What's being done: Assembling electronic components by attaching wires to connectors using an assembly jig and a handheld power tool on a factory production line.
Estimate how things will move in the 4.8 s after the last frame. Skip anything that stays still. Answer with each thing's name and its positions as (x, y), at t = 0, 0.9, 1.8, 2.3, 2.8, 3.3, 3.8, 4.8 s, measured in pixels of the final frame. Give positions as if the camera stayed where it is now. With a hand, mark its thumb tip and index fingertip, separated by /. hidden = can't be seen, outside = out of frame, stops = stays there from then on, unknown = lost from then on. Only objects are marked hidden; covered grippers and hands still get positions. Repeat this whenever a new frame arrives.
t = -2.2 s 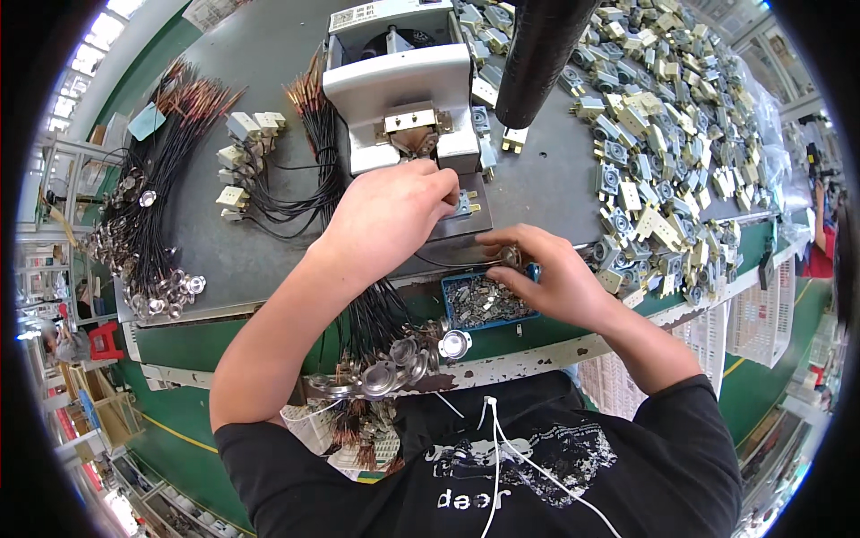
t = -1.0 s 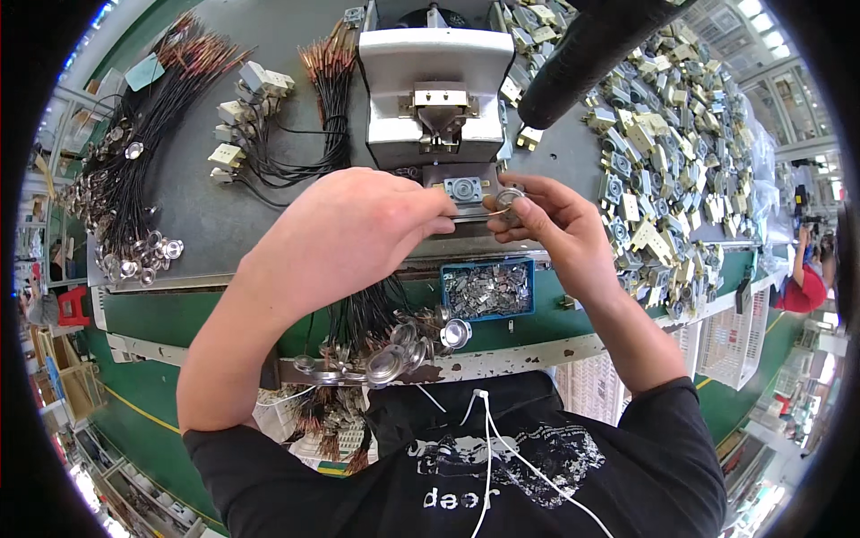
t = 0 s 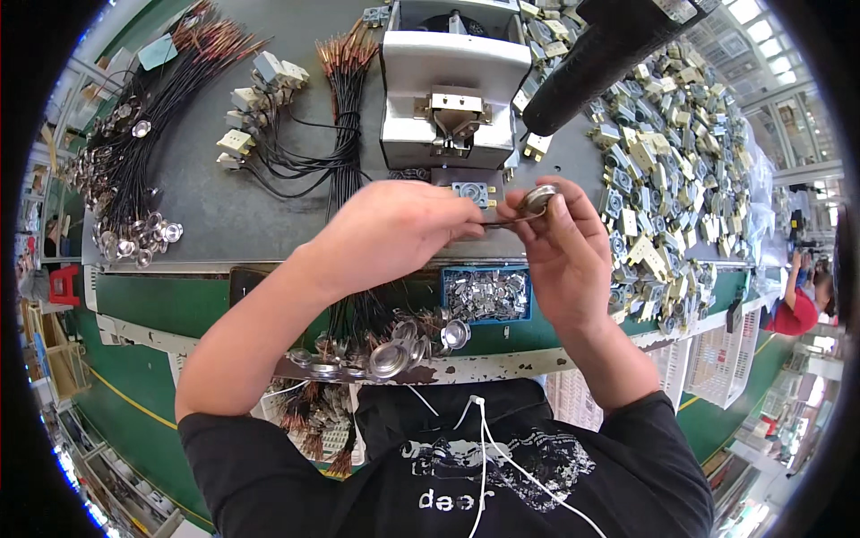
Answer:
black electric screwdriver: (598, 56) (598, 56) (598, 56) (652, 93) (612, 26) (587, 26) (611, 56) (640, 112)
black wire with metal disc: (539, 200) (490, 246) (473, 191) stops
left hand: (460, 238)/(469, 225) (463, 253)/(440, 230) (452, 209)/(461, 181) (455, 210)/(464, 179) (466, 212)/(472, 182) (461, 215)/(465, 182) (460, 212)/(464, 183) (472, 203)/(462, 187)
right hand: (554, 198)/(529, 176) (495, 259)/(470, 221) (634, 165)/(669, 102) (638, 0)/outside (601, 34)/(608, 16) outside (535, 22)/outside (588, 67)/(694, 12)

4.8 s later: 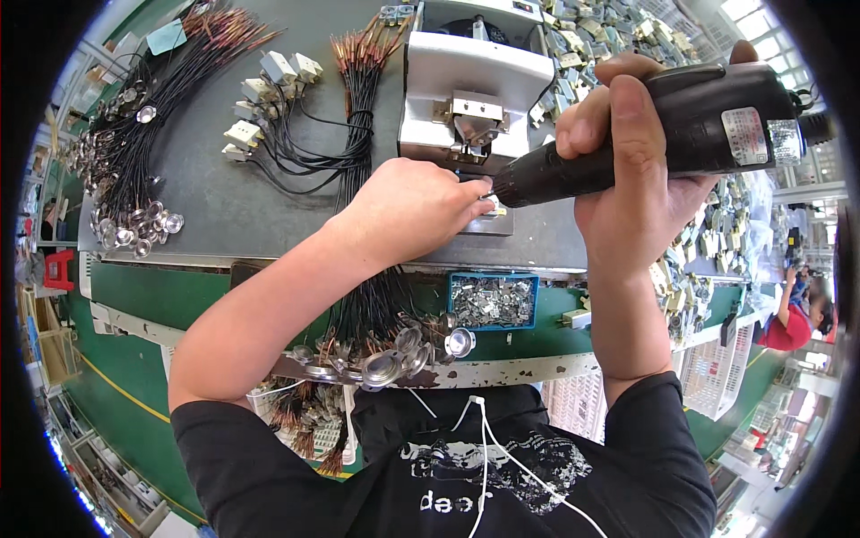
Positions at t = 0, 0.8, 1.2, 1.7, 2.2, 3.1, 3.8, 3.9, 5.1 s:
black electric screwdriver: (658, 134) (646, 129) (637, 132) (631, 115) (614, 123) (697, 132) (572, 36) (571, 36) (588, 31)
left hand: (482, 211)/(473, 194) (473, 218)/(473, 189) (474, 219)/(469, 190) (474, 215)/(471, 188) (470, 219)/(469, 192) (487, 302)/(487, 299) (501, 308)/(497, 288) (498, 305)/(496, 286) (465, 264)/(476, 255)
right hand: (623, 93)/(722, 45) (595, 103)/(696, 44) (585, 104)/(691, 49) (562, 97)/(592, 73) (529, 116)/(539, 103) (716, 74)/(697, 18) (485, 17)/(489, 4) (485, 18)/(491, 4) (514, 8)/outside

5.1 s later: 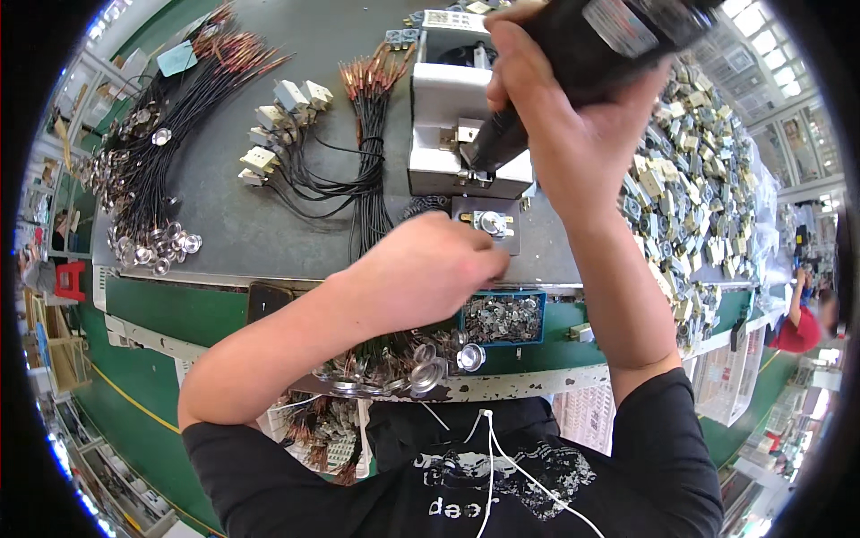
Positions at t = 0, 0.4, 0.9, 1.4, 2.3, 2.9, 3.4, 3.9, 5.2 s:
black electric screwdriver: (585, 56) (632, 109) (596, 120) (514, 94) (520, 131) (595, 138) stops
grey and cream connector block: (490, 225) (490, 225) (490, 225) (490, 225) (492, 235) (492, 242) (274, 108) stops
grey and cream connector block: hidden hidden hidden hidden hidden (568, 172) (566, 179) (546, 268) (490, 223)
left hand: (476, 283)/(486, 274) (467, 235)/(463, 227) (456, 244)/(456, 235) (459, 243)/(460, 232) (471, 237)/(468, 212) (468, 261)/(490, 235) (369, 165)/(365, 142) (432, 235)/(425, 228) (370, 262)/(388, 249)
right hand: (512, 45)/(553, 19) (483, 105)/(542, 25) (513, 123)/(595, 13) (443, 133)/outside (454, 164)/(472, 109) (623, 125)/(649, 94) (572, 194)/(557, 167) (533, 296)/(527, 237) (412, 288)/(405, 280)

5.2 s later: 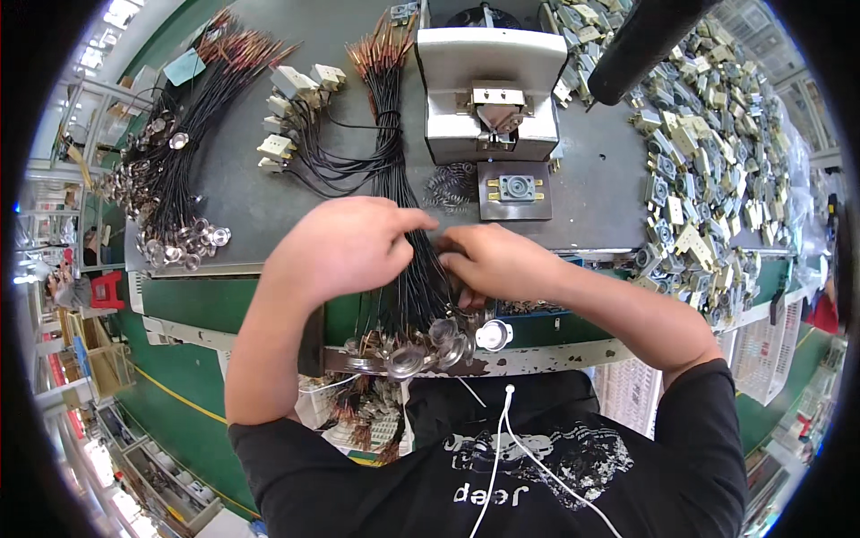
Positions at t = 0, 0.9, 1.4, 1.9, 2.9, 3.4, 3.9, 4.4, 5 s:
black wire with metal disc: hidden (452, 277) (472, 275) (461, 281) (453, 297) (435, 280) (446, 272) (463, 293) (524, 251)
tied bundle of black wires with metal discs: (394, 191) (388, 199) (404, 205) (395, 208) (390, 213) (390, 218) (398, 221) (385, 214) (387, 172)
left hand: (396, 239)/(414, 225) (394, 260)/(406, 251) (413, 280)/(423, 274) (398, 280)/(407, 278) (391, 284)/(402, 278) (386, 296)/(396, 291) (397, 297)/(417, 283) (387, 301)/(400, 284) (505, 190)/(507, 179)
right hand: (442, 262)/(436, 255) (441, 245)/(437, 241) (463, 251)/(441, 223) (456, 280)/(446, 258) (458, 288)/(459, 274) (449, 266)/(448, 258) (458, 257)/(459, 250) (477, 222)/(458, 193) (525, 270)/(518, 251)

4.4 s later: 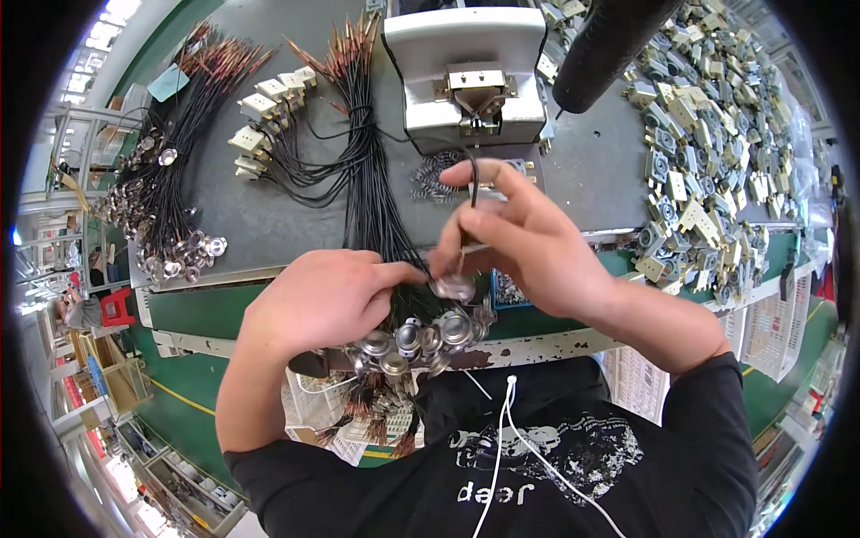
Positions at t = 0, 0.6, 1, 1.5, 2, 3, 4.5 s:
black electric screwdriver: (607, 43) (607, 43) (607, 43) (607, 43) (607, 43) (607, 43) (625, 26)
black wire with metal disc: (454, 285) (520, 236) (537, 245) (569, 208) (534, 197) (550, 176) (505, 175)
tied bundle of black wires with metal discs: (372, 208) (363, 176) stops
left hand: (381, 297)/(393, 279) (492, 175)/(493, 163) (501, 181)/(493, 169) (489, 231)/(504, 207) (454, 206)/(443, 195) (468, 209)/(468, 197) (501, 192)/(494, 166)
right hand: (462, 211)/(443, 182) (522, 256)/(514, 237) (524, 261)/(514, 240) (547, 237)/(543, 190) (540, 186)/(512, 167) (534, 214)/(522, 170) outside

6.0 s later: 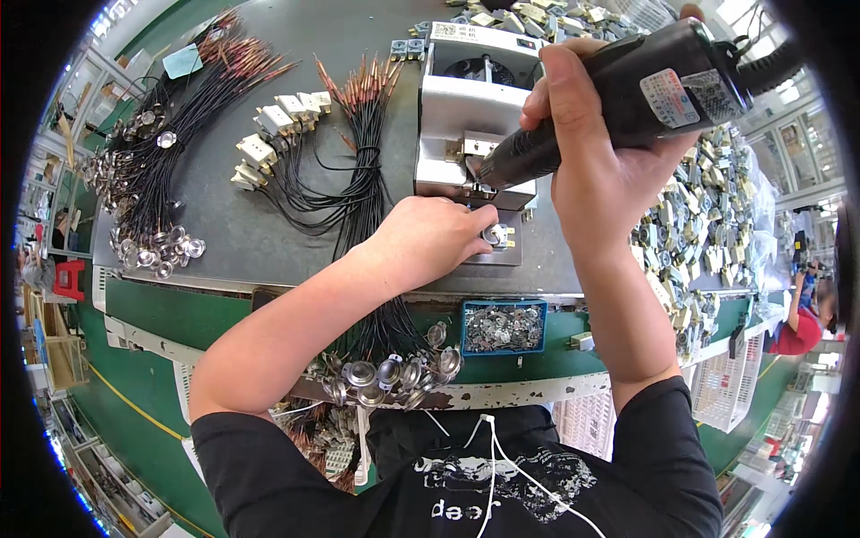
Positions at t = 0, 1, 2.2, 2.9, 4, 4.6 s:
black electric screwdriver: (618, 101) (606, 87) (629, 148) (616, 163) (631, 103) (591, 77)
left hand: (484, 249)/(474, 225) (488, 249)/(483, 224) (484, 246)/(475, 221) (479, 248)/(477, 223) (490, 329)/(507, 325) (484, 300)/(496, 294)
right hand: (548, 65)/(663, 8) (505, 61)/(640, 16) (559, 133)/(570, 125) (524, 156)/(543, 127) (580, 69)/(620, 45) (537, 51)/(559, 35)

